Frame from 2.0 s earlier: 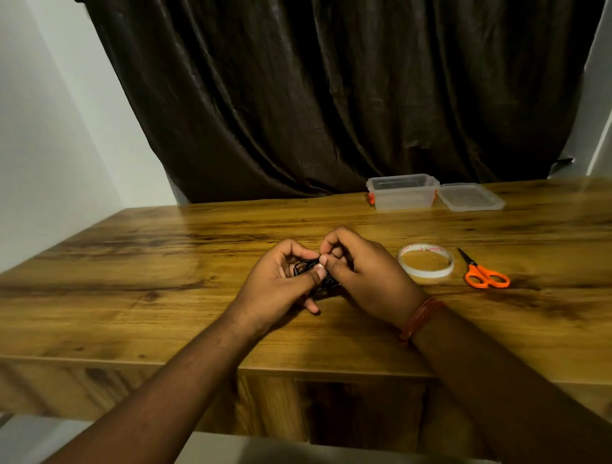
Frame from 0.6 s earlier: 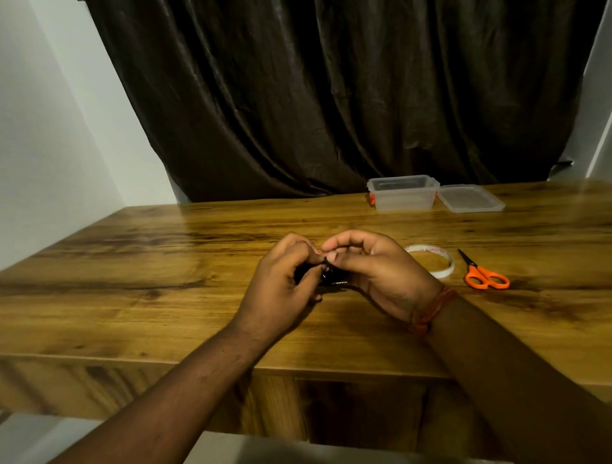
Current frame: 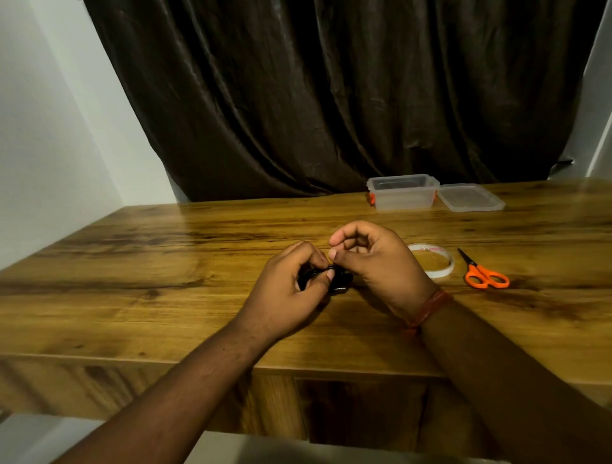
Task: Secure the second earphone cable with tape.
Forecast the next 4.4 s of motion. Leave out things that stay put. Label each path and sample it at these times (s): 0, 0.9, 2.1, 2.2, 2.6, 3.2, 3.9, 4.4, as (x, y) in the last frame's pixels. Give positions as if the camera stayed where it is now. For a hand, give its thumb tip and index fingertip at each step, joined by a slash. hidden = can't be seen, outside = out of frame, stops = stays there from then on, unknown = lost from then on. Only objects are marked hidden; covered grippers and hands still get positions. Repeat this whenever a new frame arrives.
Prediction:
small coiled black earphones: (327, 278) (319, 280) (320, 276) (322, 275) (322, 268) (322, 270) (310, 267) (296, 264)
left hand: (328, 272)/(324, 271) (315, 263)/(313, 261) (319, 272)/(311, 260) (320, 272)/(312, 258) (320, 266)/(316, 260) (307, 255)/(310, 251) (306, 255)/(301, 246) (294, 256)/(294, 250)
right hand: (330, 253)/(330, 243) (319, 261)/(314, 239) (325, 266)/(318, 250) (326, 267)/(319, 254) (324, 267)/(323, 257) (335, 256)/(333, 256) (315, 252)/(314, 252) (299, 251)/(298, 245)

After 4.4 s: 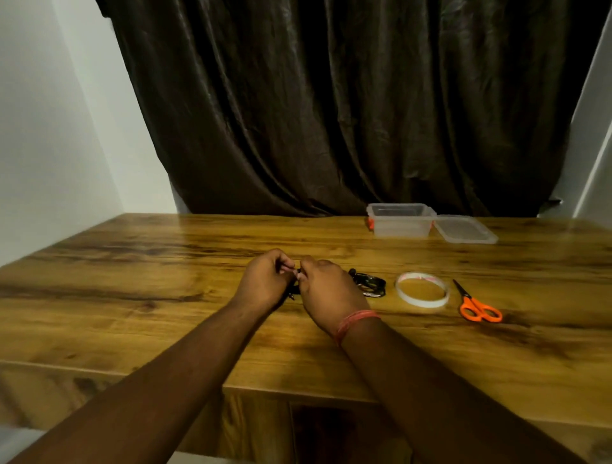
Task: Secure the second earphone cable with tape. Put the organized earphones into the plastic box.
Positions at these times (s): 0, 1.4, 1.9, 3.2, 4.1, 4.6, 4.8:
small coiled black earphones: (295, 284) (301, 285) (301, 285) (371, 172) (386, 188) (377, 174) (375, 157)
clear plastic box: (401, 220) (401, 220) (401, 220) (401, 220) (397, 215) (394, 211) (389, 207)
left hand: (293, 275)/(294, 271) (276, 264)/(279, 261) (275, 271)/(273, 278) (358, 202)/(357, 199) unknown
right hand: (300, 272)/(298, 266) (413, 254)/(412, 242) (352, 256)/(347, 255) (374, 196)/(378, 191) (391, 214)/(393, 218) (381, 224)/(382, 226) (378, 217)/(377, 218)

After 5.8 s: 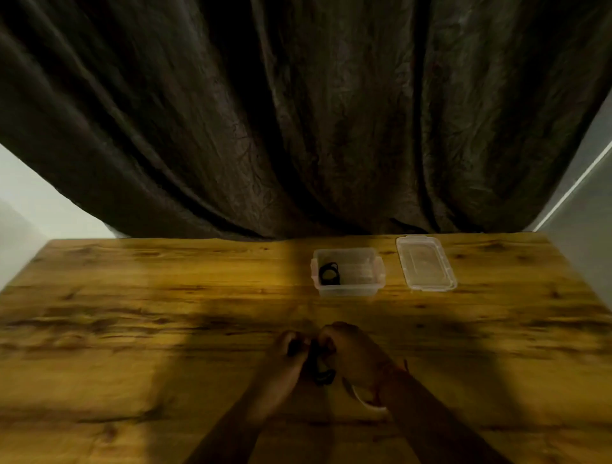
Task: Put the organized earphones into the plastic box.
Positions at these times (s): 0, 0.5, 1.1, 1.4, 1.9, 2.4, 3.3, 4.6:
thick coiled black earphones: (319, 365) (355, 267) (355, 271) (337, 286) stops
clear plastic box: (348, 271) (348, 271) (344, 271) (346, 272) (337, 275) (324, 283) (324, 284) (322, 288)
clear plastic lid: (426, 263) (426, 263) (426, 263) (426, 263) (426, 263) (426, 263) (352, 246) (322, 281)
left hand: (309, 339)/(307, 339) (335, 262)/(335, 258) (315, 274)/(316, 264) (308, 275)/(312, 272) (299, 275)/(305, 270) (288, 278)/(286, 271) (284, 275)/(277, 258) (290, 290)/(291, 287)
right hand: (325, 351)/(319, 348) (365, 261)/(361, 257) (363, 264)/(361, 252) (369, 265)/(364, 252) (369, 270)/(367, 266) (387, 265)/(387, 255) (380, 277)/(373, 273) (354, 291)/(363, 271)

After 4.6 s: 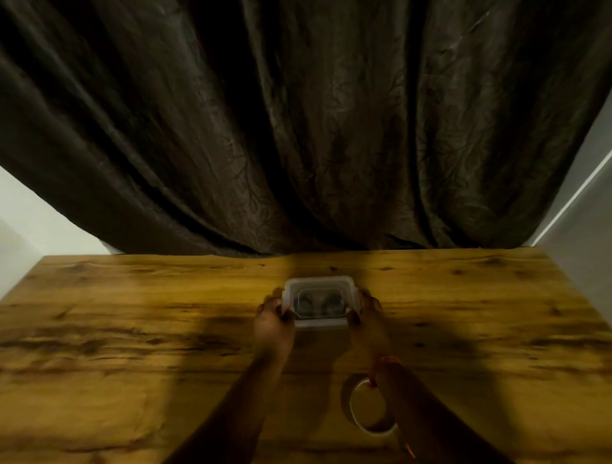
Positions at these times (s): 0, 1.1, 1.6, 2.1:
roll of clear tape: (374, 406) (374, 406) (371, 403) (397, 342)
orange-handled scissors: (408, 448) (408, 448) (414, 429) (440, 349)
left hand: (287, 308)/(289, 305) (365, 433)/(368, 397) outside/(369, 422) (415, 389)/(401, 347)
right hand: (352, 310)/(361, 289) (413, 384)/(416, 343) (425, 446)/(422, 420) (447, 366)/(437, 350)

